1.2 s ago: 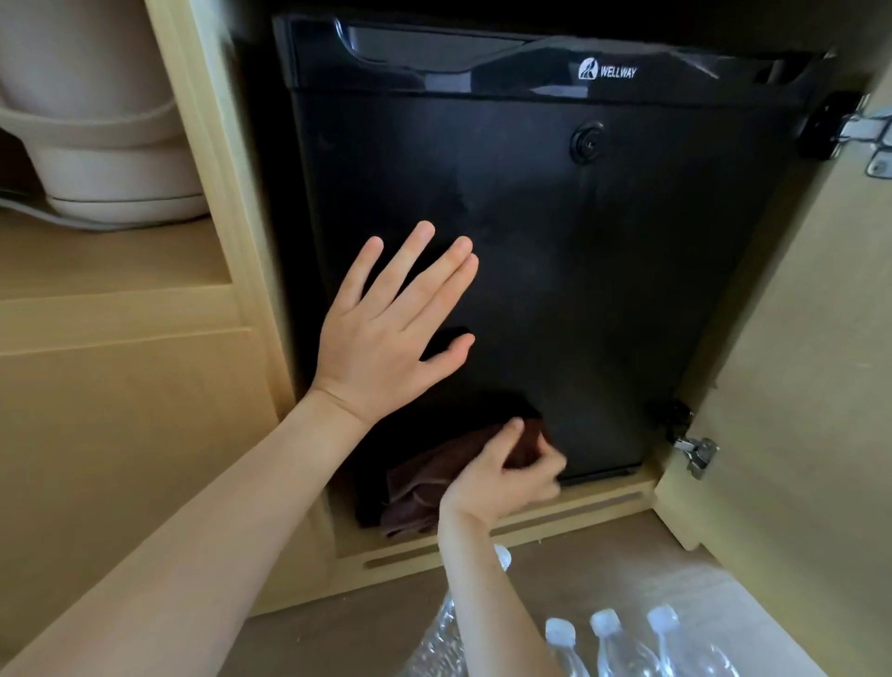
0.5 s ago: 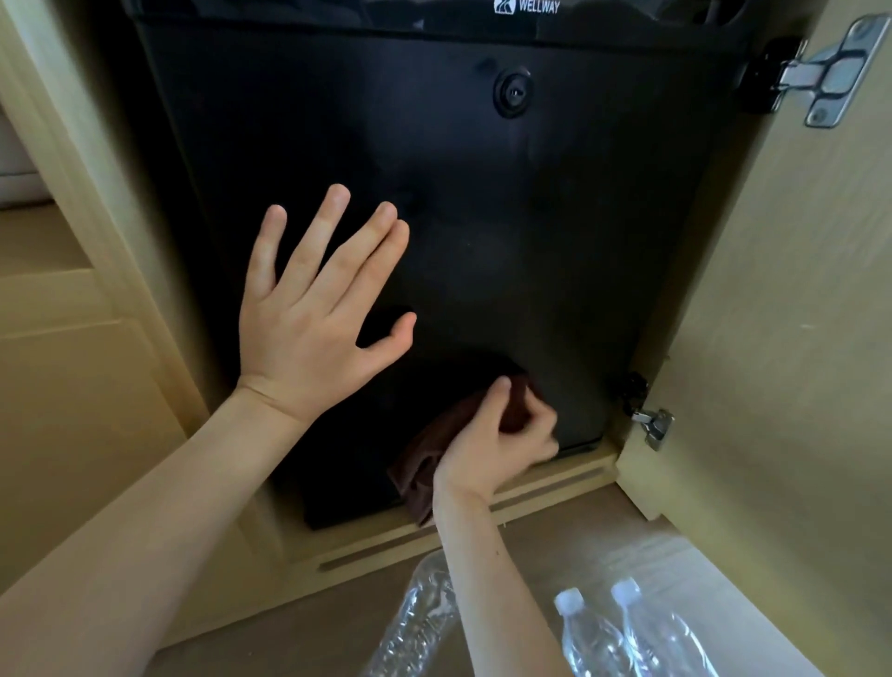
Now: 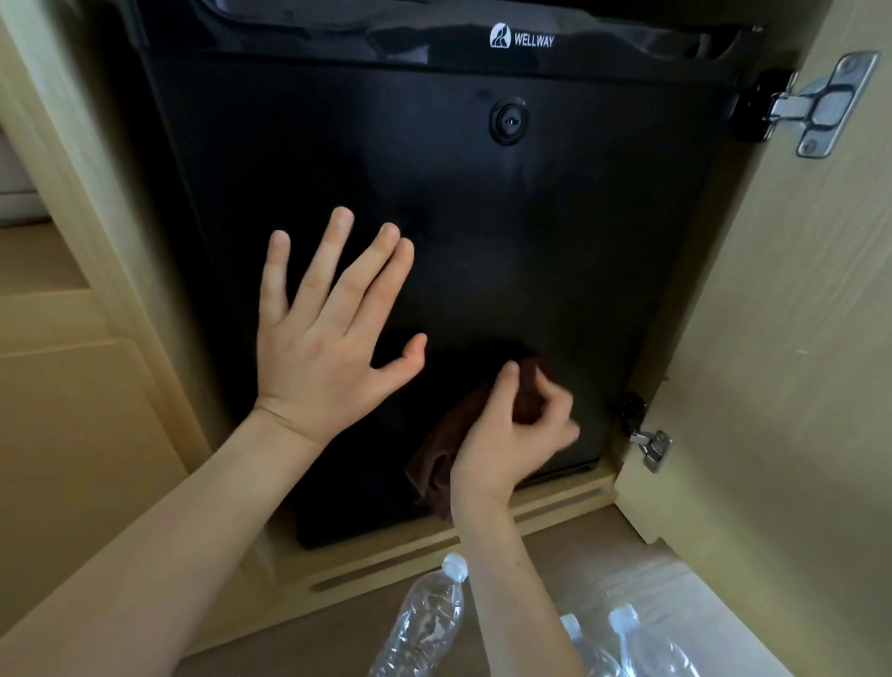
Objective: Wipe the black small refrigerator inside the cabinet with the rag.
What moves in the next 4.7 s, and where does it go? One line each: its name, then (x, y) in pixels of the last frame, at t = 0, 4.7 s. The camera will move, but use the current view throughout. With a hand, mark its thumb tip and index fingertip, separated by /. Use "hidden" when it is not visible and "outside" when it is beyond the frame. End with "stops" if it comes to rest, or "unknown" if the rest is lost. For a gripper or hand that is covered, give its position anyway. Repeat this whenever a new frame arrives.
dark brown rag: (460, 436) (378, 423)
left hand: (410, 312)/(390, 229) (367, 313)/(367, 244)
right hand: (501, 356)/(519, 358) (387, 382)/(420, 377)

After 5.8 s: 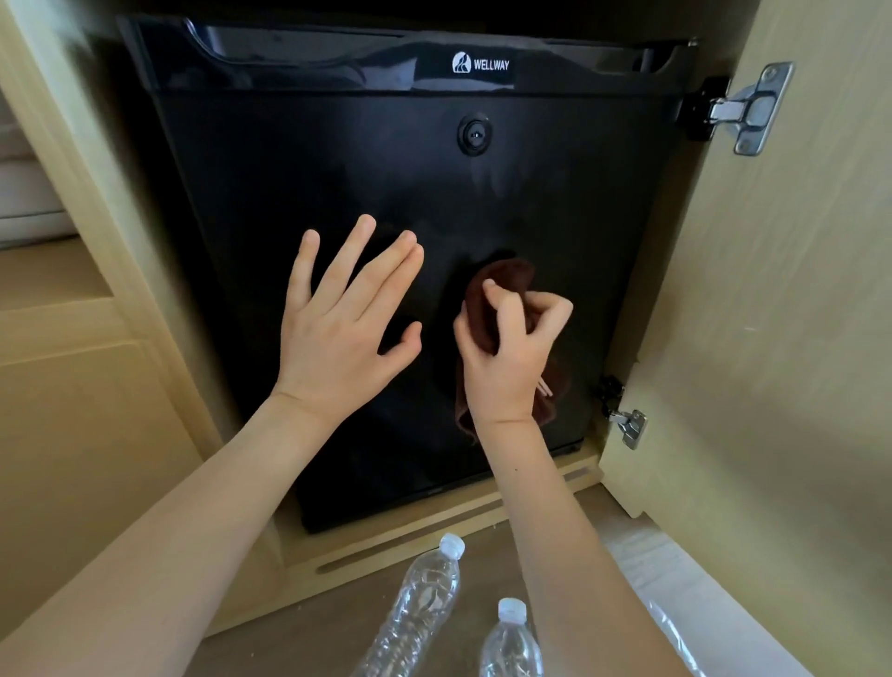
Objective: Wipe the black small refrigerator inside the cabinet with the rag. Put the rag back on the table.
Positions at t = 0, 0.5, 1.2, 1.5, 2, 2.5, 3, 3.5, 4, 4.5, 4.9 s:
dark brown rag: (498, 335) (493, 353) (521, 374) (504, 430) (497, 452) (410, 437) (426, 434) (479, 530) hidden hidden hidden
left hand: (406, 303)/(402, 235) (407, 303)/(404, 235) (408, 306)/(407, 237) (407, 303)/(407, 237) (408, 304)/(407, 240) (392, 351)/(410, 299) (383, 431)/(398, 387) (327, 544)/(333, 488) unknown
right hand: (469, 309)/(487, 286) (480, 305)/(503, 294) (516, 337)/(533, 327) (549, 362)/(560, 369) (559, 396)/(564, 405) (463, 373)/(479, 380) (460, 379)/(475, 382) (470, 450)/(478, 424) unknown

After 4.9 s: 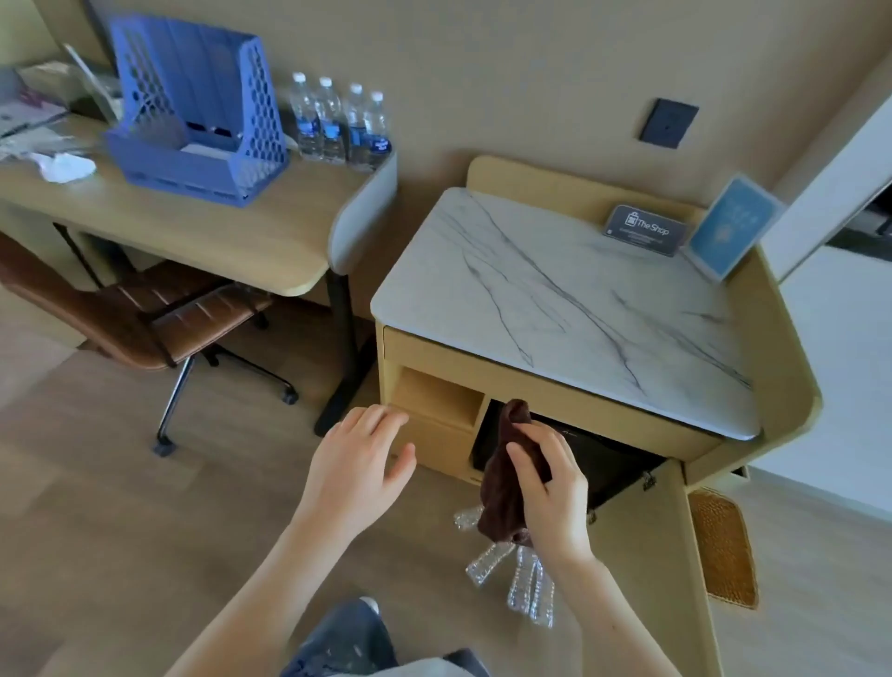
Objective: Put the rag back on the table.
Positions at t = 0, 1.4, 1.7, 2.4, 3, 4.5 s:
dark brown rag: (507, 475) (254, 296) (257, 225) (203, 213) (219, 258) (221, 246)
left hand: (406, 448)/(401, 426) (139, 289)/(139, 285) (160, 213)/(160, 205) (133, 182)/(136, 181) (145, 197)/(152, 194) (186, 230)/(196, 212)
right hand: (513, 448)/(510, 429) (226, 251)/(225, 237) (232, 184)/(231, 169) (180, 168)/(179, 158) (217, 212)/(222, 207) (194, 230)/(220, 217)

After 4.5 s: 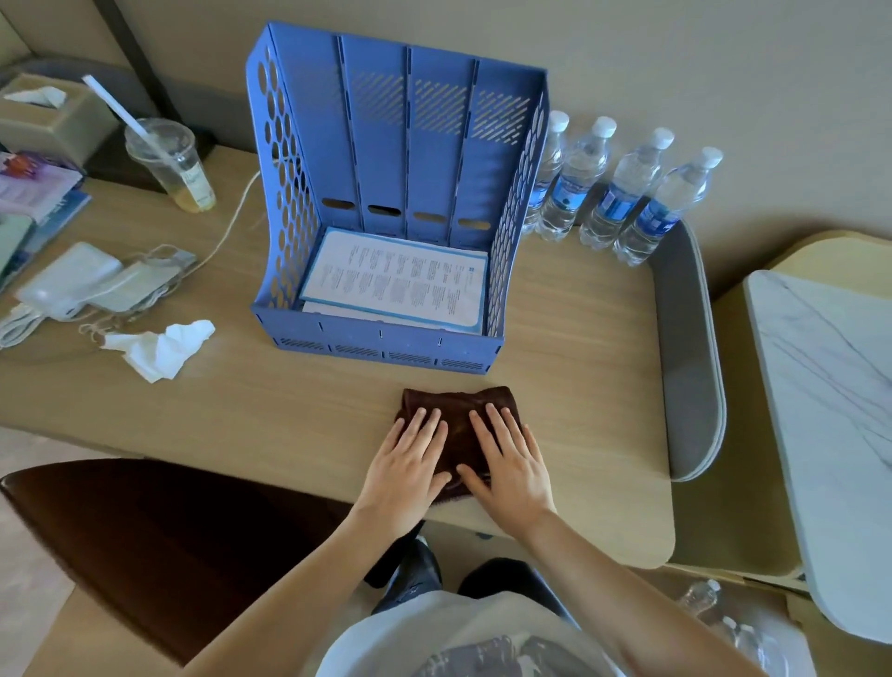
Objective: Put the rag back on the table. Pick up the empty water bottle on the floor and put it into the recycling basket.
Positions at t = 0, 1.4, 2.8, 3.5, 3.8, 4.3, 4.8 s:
dark brown rag: (459, 438) (568, 306) (581, 271) (581, 271) (581, 271) (581, 271) hidden
left hand: (449, 466)/(441, 417) (574, 302)/(580, 275) (587, 676)/(569, 597) outside outside outside outside
right hand: (461, 462)/(477, 415) (595, 300)/(609, 276) outside/(655, 625) outside outside outside outside

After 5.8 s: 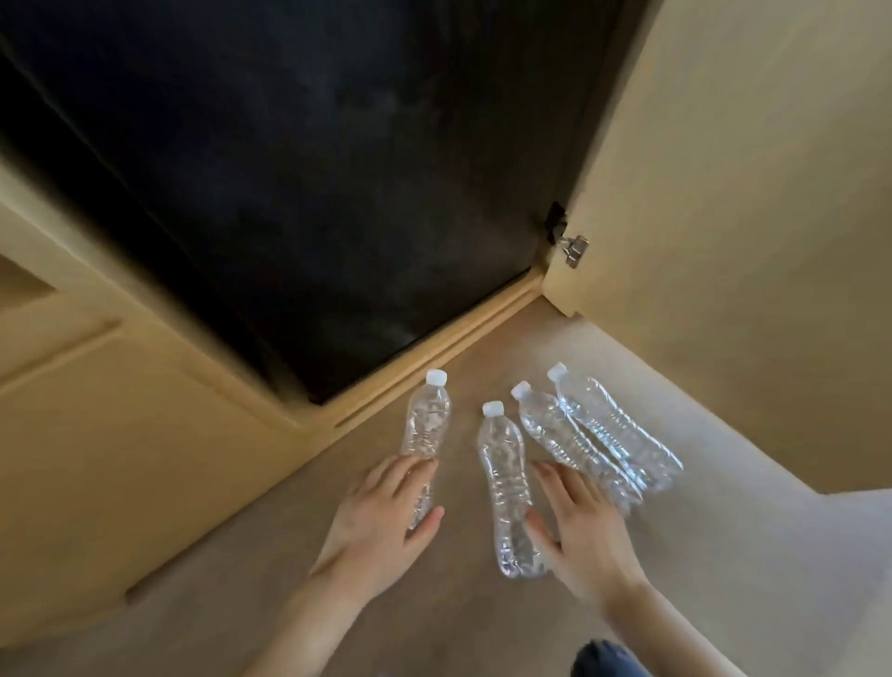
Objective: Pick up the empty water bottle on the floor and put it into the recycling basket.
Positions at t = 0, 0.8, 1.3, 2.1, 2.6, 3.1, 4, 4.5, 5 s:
empty clear plastic bottle: (424, 440) (433, 454) (436, 426) hidden hidden hidden hidden hidden hidden
empty clear plastic bottle: (507, 489) (504, 482) (640, 479) hidden hidden hidden hidden hidden hidden
left hand: (443, 502)/(438, 458) (439, 488)/(411, 434) (454, 536)/(383, 413) unknown
right hand: (529, 509)/(533, 472) (490, 508)/(508, 441) (627, 586)/(698, 371) unknown

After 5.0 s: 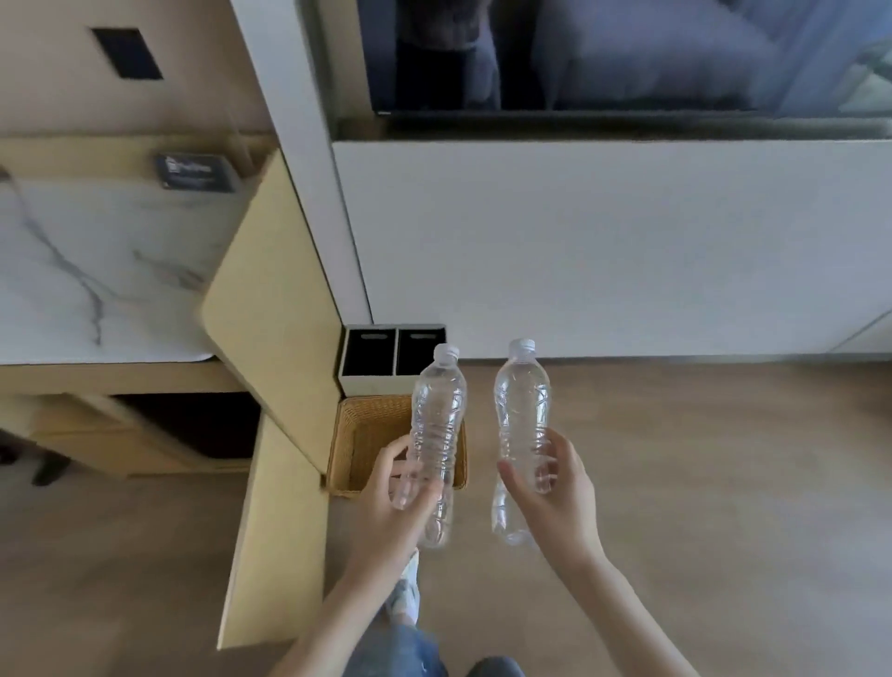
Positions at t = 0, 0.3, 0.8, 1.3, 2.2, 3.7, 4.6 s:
empty clear plastic bottle: (433, 441) (371, 385) (364, 392) (368, 443) stops
empty clear plastic bottle: (521, 438) (448, 366) (402, 378) (398, 442) (390, 436) (389, 445) (389, 445)
left hand: (443, 476)/(419, 437) (373, 402)/(354, 375) (368, 394)/(355, 382) (373, 447)/(362, 440) (377, 443)/(364, 436) (276, 330)/(265, 323) outside
right hand: (502, 465)/(531, 431) (435, 389)/(459, 365) (394, 387)/(408, 379) (392, 448)/(406, 440) (393, 437)/(401, 438) (323, 304)/(325, 291) outside

